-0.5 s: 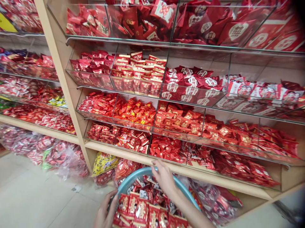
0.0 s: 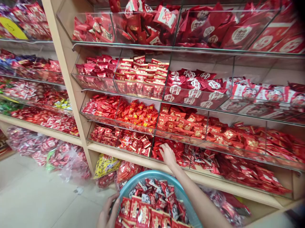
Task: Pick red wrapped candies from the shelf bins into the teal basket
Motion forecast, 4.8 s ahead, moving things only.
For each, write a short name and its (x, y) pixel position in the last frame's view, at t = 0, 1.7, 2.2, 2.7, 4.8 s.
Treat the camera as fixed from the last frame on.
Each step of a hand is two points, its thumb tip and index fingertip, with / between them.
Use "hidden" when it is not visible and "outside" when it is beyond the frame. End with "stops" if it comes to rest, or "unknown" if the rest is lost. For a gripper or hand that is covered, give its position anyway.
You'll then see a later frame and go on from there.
teal plastic basket: (156, 208) (161, 220) (161, 218) (160, 216) (160, 215)

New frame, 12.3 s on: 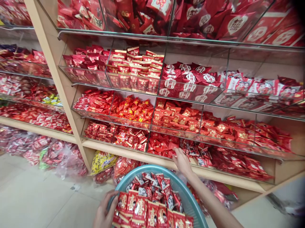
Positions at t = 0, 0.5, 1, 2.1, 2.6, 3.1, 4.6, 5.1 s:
teal plastic basket: (156, 205) (155, 203) (156, 208) (157, 210) (157, 210) (156, 208) (158, 212) (159, 215)
right hand: (175, 155)/(173, 151) (172, 145)/(168, 141) (177, 149)/(174, 149) unknown

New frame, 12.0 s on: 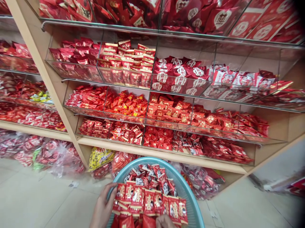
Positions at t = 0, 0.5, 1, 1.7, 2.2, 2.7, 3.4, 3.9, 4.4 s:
teal plastic basket: (154, 199) (154, 199) (154, 199) (151, 192) (153, 195) (154, 200) (154, 200) (154, 198) (153, 196)
red wrapped candy: hidden hidden hidden hidden (158, 138) (175, 187) (183, 227) hidden hidden

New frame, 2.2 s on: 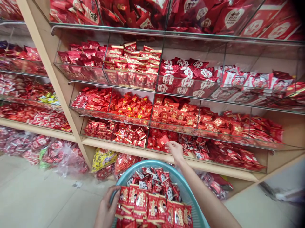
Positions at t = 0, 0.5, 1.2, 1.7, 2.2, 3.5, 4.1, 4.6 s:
teal plastic basket: (157, 201) (159, 207) (158, 207) (158, 205) (157, 202) (158, 207) stops
red wrapped candy: (163, 141) (181, 194) outside hidden hidden hidden hidden hidden
red wrapped candy: hidden hidden hidden hidden hidden (174, 183) outside hidden
right hand: (166, 139)/(166, 143) (189, 189)/(187, 195) outside outside (162, 153)/(162, 157) (181, 177)/(179, 178) outside unknown

